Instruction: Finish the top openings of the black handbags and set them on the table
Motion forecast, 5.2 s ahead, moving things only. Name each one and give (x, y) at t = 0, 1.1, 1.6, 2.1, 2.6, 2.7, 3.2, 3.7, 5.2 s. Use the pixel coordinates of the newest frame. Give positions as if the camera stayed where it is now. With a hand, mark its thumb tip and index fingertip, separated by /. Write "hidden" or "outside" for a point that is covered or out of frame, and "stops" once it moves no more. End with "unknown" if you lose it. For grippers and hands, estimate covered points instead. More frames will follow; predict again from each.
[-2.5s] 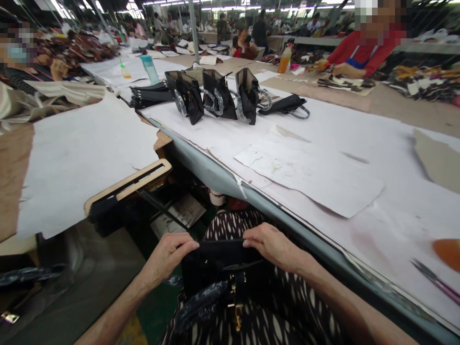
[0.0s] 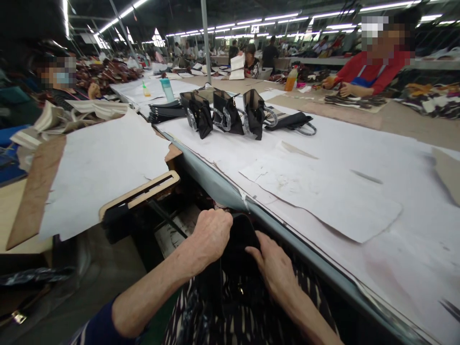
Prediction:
black handbag with plastic-wrapped handles: (239, 268) (213, 249) (217, 275) (225, 283) (235, 276) (233, 279) (240, 276) stops
left hand: (229, 221)/(224, 229) (180, 245)/(188, 227) (192, 254)/(195, 223) (218, 252)/(210, 216) (183, 247)/(207, 231) (183, 250)/(204, 239) (207, 244)/(218, 229) (213, 239)/(213, 245) (233, 234)/(228, 235)
right hand: (252, 244)/(251, 239) (244, 254)/(221, 266) (255, 268)/(245, 271) (254, 304)/(250, 282) (290, 283)/(286, 282) (282, 283)/(281, 286) (281, 284)/(278, 286) (279, 279)/(279, 283) (278, 266)/(283, 280)

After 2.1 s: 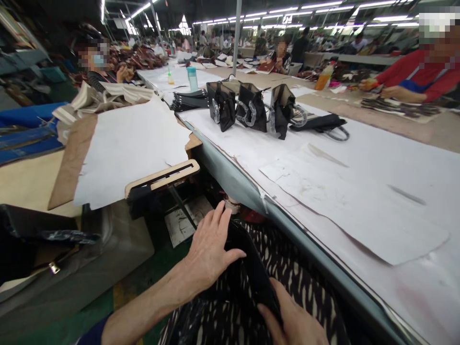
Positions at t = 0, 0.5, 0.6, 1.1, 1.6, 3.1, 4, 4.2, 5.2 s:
black handbag with plastic-wrapped handles: (241, 278) (256, 274) (253, 276) (259, 274) (259, 274) (262, 273) (263, 272) (262, 274) (268, 275)
left hand: (236, 247)/(231, 209) (205, 236)/(228, 224) (204, 238)/(223, 231) (227, 236)/(238, 224) (232, 233)/(231, 239) (253, 231)/(248, 232) (255, 234)/(264, 227) (254, 241)/(267, 243) (261, 244)/(266, 248)
right hand: (268, 304)/(263, 282) (317, 293)/(310, 291) (306, 291)/(304, 294) (304, 292)/(299, 292) (303, 286)/(302, 290) (306, 273)/(306, 288) (307, 280)/(305, 293) (312, 282)/(309, 295) (317, 274)/(309, 286)

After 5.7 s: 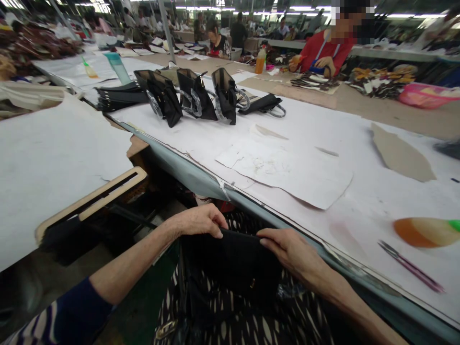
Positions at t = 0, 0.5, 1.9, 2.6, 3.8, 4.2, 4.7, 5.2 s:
black handbag with plastic-wrapped handles: (226, 268) (221, 271) (226, 269) (227, 266) (225, 267) (214, 261) (209, 272) (216, 268)
left hand: (219, 239)/(227, 239) (221, 242)/(229, 233) (210, 231)/(211, 234) (211, 228)/(211, 231) (211, 230)/(214, 234) (197, 240)/(202, 211) (190, 252)/(207, 243) (204, 242)/(211, 245)
right hand: (260, 240)/(258, 248) (240, 237)/(244, 249) (238, 238)/(242, 241) (239, 232)/(244, 241) (226, 227)/(227, 235) (227, 224)/(229, 231) (232, 233)/(240, 244) (234, 234)/(228, 232)

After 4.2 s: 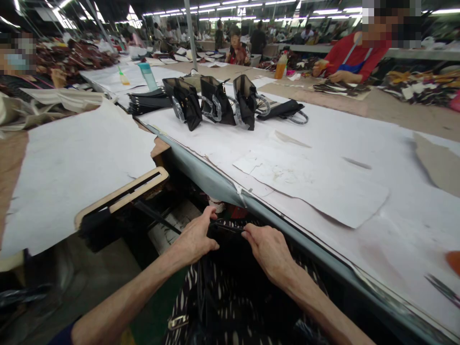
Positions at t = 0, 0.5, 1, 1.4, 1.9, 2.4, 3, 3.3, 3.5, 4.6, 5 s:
black handbag with plastic-wrapped handles: (231, 268) (227, 280) (234, 276) (233, 276) (238, 280) (236, 280) (229, 244) (221, 247) (223, 239) (233, 296) (229, 298)
left hand: (215, 244)/(220, 215) (210, 256)/(226, 249) (223, 248)/(229, 252) (226, 247)/(231, 251) (233, 249)/(235, 256) unknown
right hand: (246, 232)/(247, 240) (252, 243)/(259, 255) (253, 243)/(247, 240) (251, 240)/(255, 249) (250, 242)/(256, 252) (242, 242)/(247, 244) (232, 208)/(237, 212) (235, 212)/(237, 214) (240, 209)/(239, 211) (252, 254)/(250, 264) (249, 258)/(242, 256)

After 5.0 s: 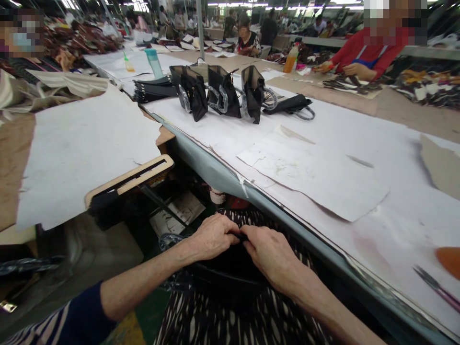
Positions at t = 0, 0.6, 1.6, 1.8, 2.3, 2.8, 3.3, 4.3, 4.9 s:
left hand: (238, 241)/(242, 245) (207, 248)/(218, 233) (213, 240)/(217, 240) (213, 239)/(217, 242) (214, 245)/(220, 241) (205, 244)/(210, 238) (214, 244)/(215, 242) (206, 248)/(211, 242) (207, 244)/(211, 245)
right hand: (248, 240)/(242, 240) (248, 237)/(253, 250) (248, 238)/(256, 252) (246, 240)/(254, 253) (225, 237)/(231, 248) (225, 234)/(233, 247) (226, 236)/(230, 247) (217, 238)/(222, 251) (216, 238)/(220, 249)

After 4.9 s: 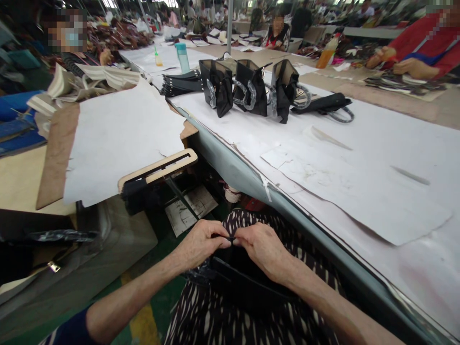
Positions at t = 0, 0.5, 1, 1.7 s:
black handbag with plastic-wrapped handles: (243, 278) (247, 277) (247, 278) (239, 246)
left hand: (230, 245)/(234, 246) (241, 248)/(243, 254) (242, 262)/(241, 249) (231, 220)/(223, 226)
right hand: (238, 240)/(241, 251) (257, 243)/(262, 255) (268, 243)/(277, 260) (263, 216)/(264, 227)

